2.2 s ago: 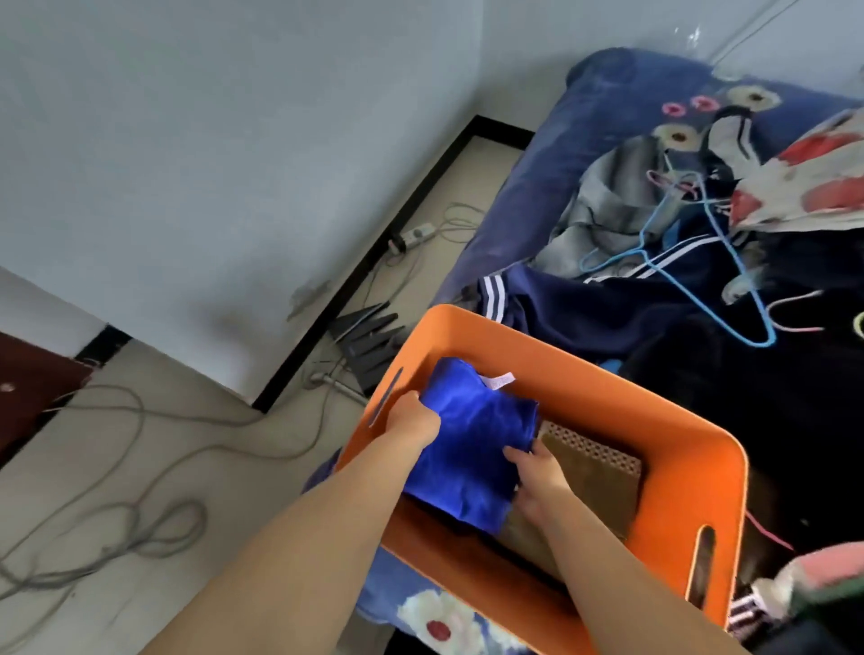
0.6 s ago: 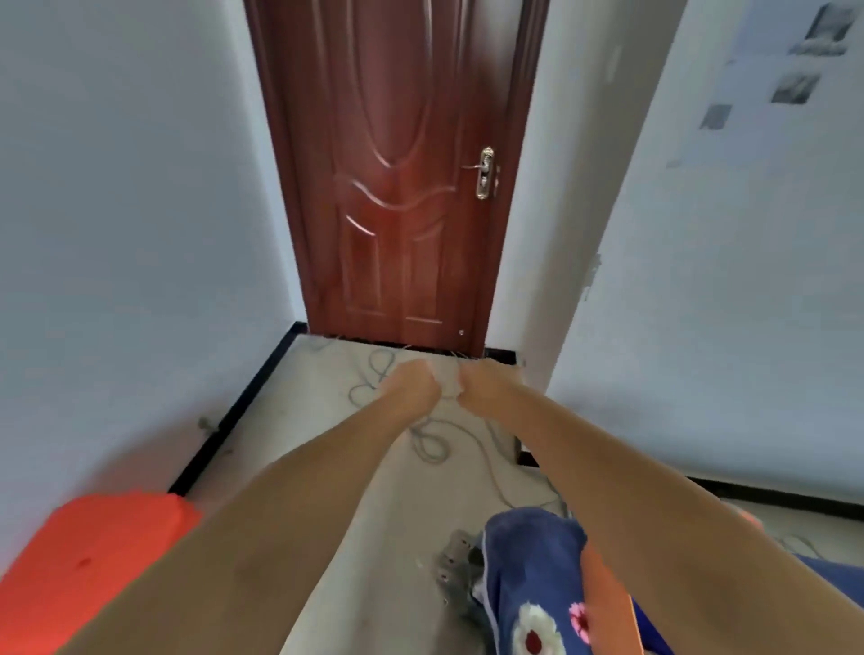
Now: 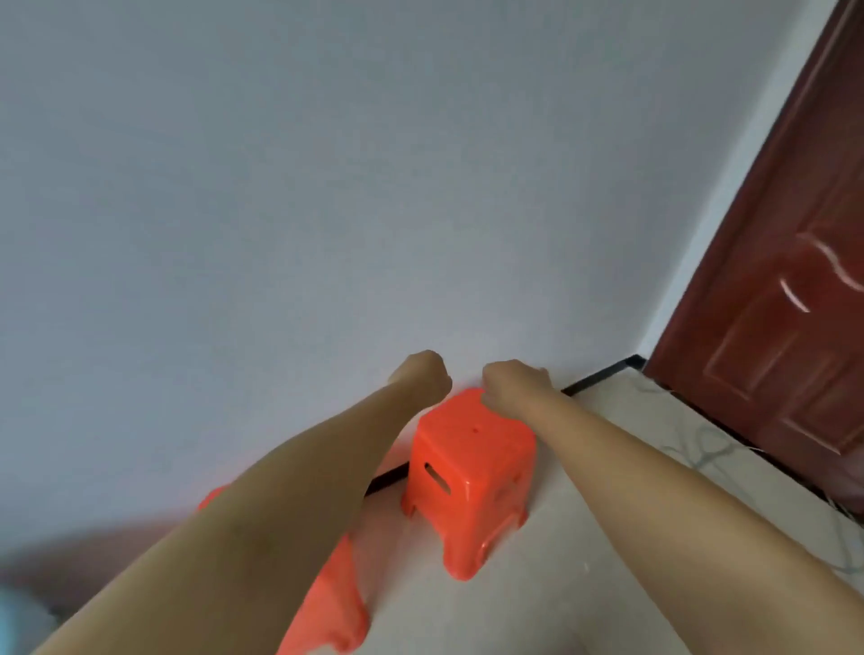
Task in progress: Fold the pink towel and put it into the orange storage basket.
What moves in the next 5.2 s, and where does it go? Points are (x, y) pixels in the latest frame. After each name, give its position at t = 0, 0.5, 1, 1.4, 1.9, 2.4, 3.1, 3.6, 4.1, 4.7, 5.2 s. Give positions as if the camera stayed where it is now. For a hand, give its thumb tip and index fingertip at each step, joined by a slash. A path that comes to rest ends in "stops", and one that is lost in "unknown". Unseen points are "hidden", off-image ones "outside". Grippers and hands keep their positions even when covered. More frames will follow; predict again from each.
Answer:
left hand: (429, 376)/(436, 383) outside unknown
right hand: (493, 388)/(489, 390) (71, 464)/(83, 465) outside unknown

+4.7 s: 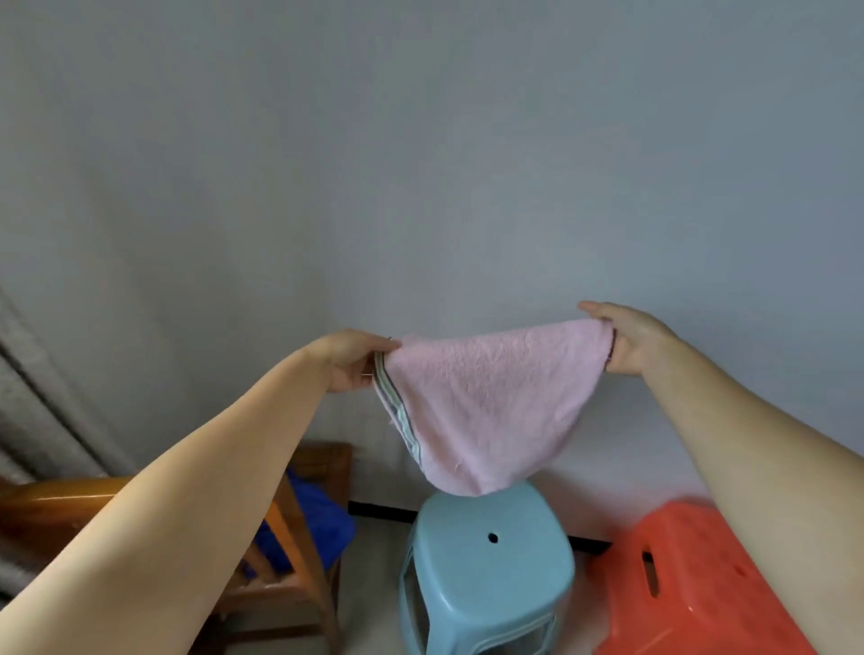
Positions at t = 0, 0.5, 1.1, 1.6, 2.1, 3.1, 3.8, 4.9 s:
pink towel with striped edges: (489, 401) (502, 431) (517, 442) (515, 450) (533, 424) (495, 567) (494, 563) (454, 546)
left hand: (399, 349)/(407, 351) (412, 341)/(418, 323) (424, 366)/(433, 359) (463, 361)/(468, 372) (454, 371)/(438, 377) (415, 579)/(417, 582) (430, 487)/(427, 487) (409, 504)/(428, 523)
right hand: (579, 311)/(574, 310) (625, 381)/(617, 361) (627, 402)/(641, 396) (634, 423)/(632, 421) (632, 378)/(638, 378) (599, 597)/(592, 597) (570, 520)/(571, 533) (450, 494)/(451, 491)

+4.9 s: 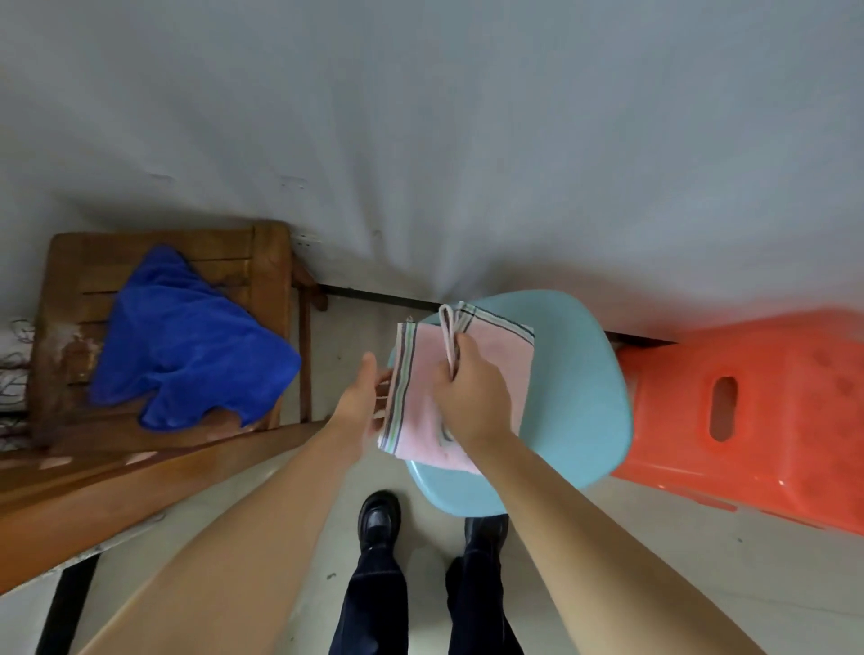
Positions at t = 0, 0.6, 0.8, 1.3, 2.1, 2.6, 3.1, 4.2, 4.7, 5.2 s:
pink towel with striped edges: (452, 388) (454, 396) (456, 396) (547, 416) outside hidden hidden outside outside outside
left hand: (374, 355)/(408, 379) (413, 359)/(404, 370) (411, 363)/(418, 370) (552, 364)/(570, 371) outside unknown
right hand: (444, 353)/(448, 341) (516, 357)/(523, 341) (492, 374)/(495, 392) (633, 412)/(558, 394) unknown

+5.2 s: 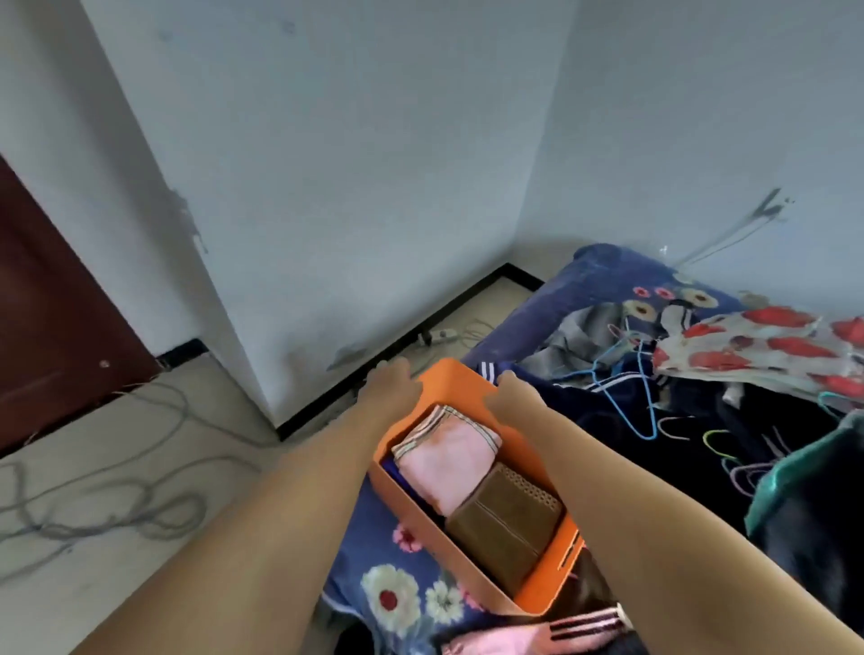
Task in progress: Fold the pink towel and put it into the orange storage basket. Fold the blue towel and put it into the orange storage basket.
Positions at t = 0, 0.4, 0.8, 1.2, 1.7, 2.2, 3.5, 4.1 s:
left hand: (414, 384)/(404, 380) (185, 415)/(196, 423) unknown
right hand: (485, 396)/(498, 392) (282, 402)/(296, 391) outside unknown

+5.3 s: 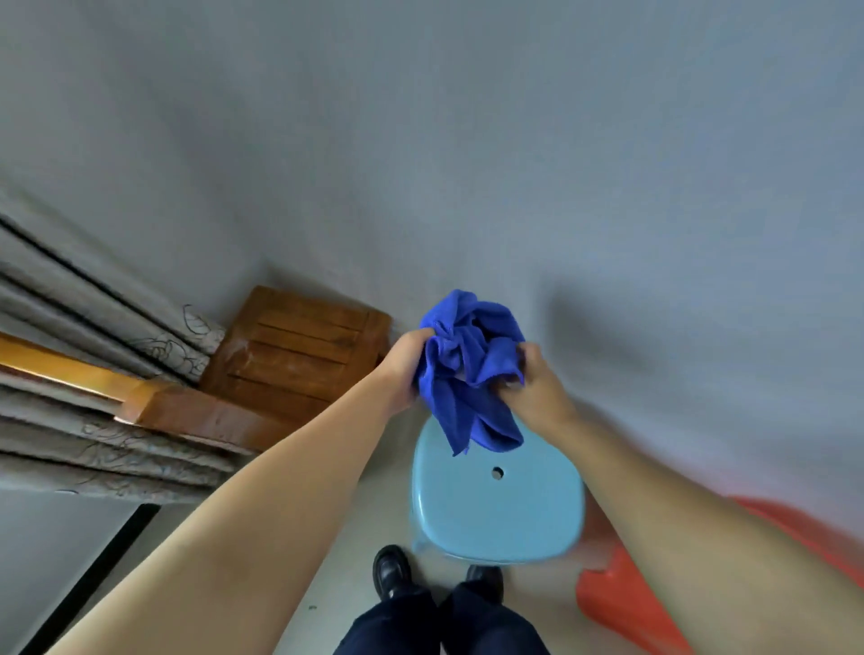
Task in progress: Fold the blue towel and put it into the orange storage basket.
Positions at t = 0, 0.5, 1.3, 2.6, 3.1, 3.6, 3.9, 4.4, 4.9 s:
blue towel: (468, 365) (517, 386) (526, 386) (492, 371) (509, 345) (518, 366) (508, 369) (412, 347) (473, 335)
left hand: (444, 347)/(454, 349) (424, 395)/(455, 388) (529, 352)/(551, 371) (433, 284)/(449, 286) (376, 274)/(388, 270) (401, 271)/(410, 269) (396, 267)/(407, 270) (453, 241)/(466, 252) (398, 180)/(409, 182)
right hand: (483, 378)/(495, 366) (586, 249)/(596, 285) (615, 221)/(583, 225) (611, 295)/(583, 287) (658, 300)/(662, 303) (692, 315)/(696, 316) (696, 339)/(691, 346) (555, 402)/(551, 406) (541, 390)/(545, 389)

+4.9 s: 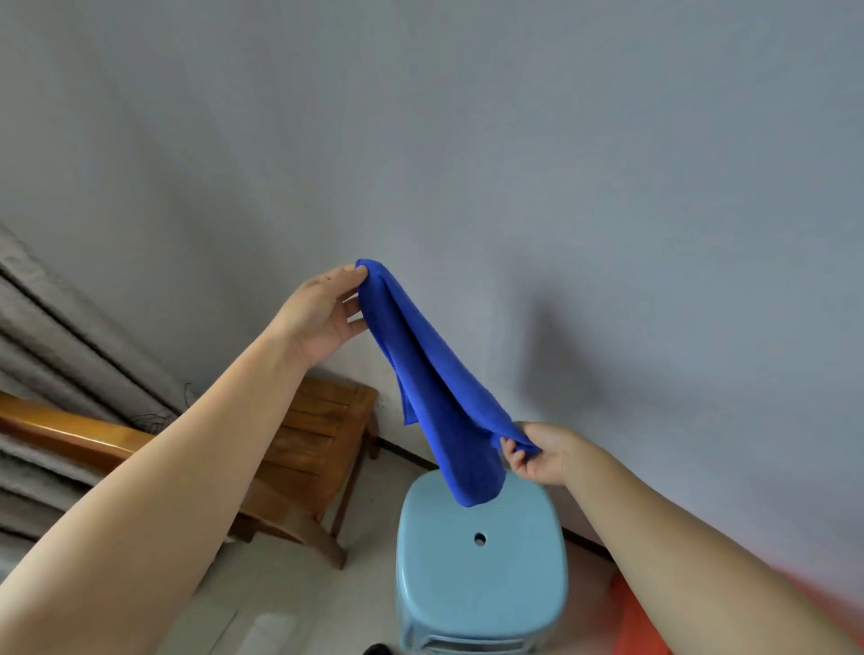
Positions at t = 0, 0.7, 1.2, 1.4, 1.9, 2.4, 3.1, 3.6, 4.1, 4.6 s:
blue towel: (439, 392) (440, 379) (451, 385) (446, 397) (496, 412) (504, 445) (474, 506) (471, 578) (472, 572) (470, 570)
left hand: (369, 271)/(376, 271) (341, 301)/(348, 301) (326, 296)/(330, 298) (321, 311)/(324, 309) (355, 330)/(356, 326) (381, 346)/(385, 338) (348, 504)/(358, 499) (367, 548)/(374, 545) (393, 500)/(390, 505) (403, 531)/(402, 541)
right hand: (500, 438)/(502, 435) (587, 352)/(577, 345) (597, 354)/(592, 344) (590, 384)/(581, 376) (664, 352)/(658, 358) (655, 387)/(651, 388) (612, 561)/(607, 557) (593, 611)/(588, 608) (560, 532)/(556, 541) (550, 577)/(557, 590)

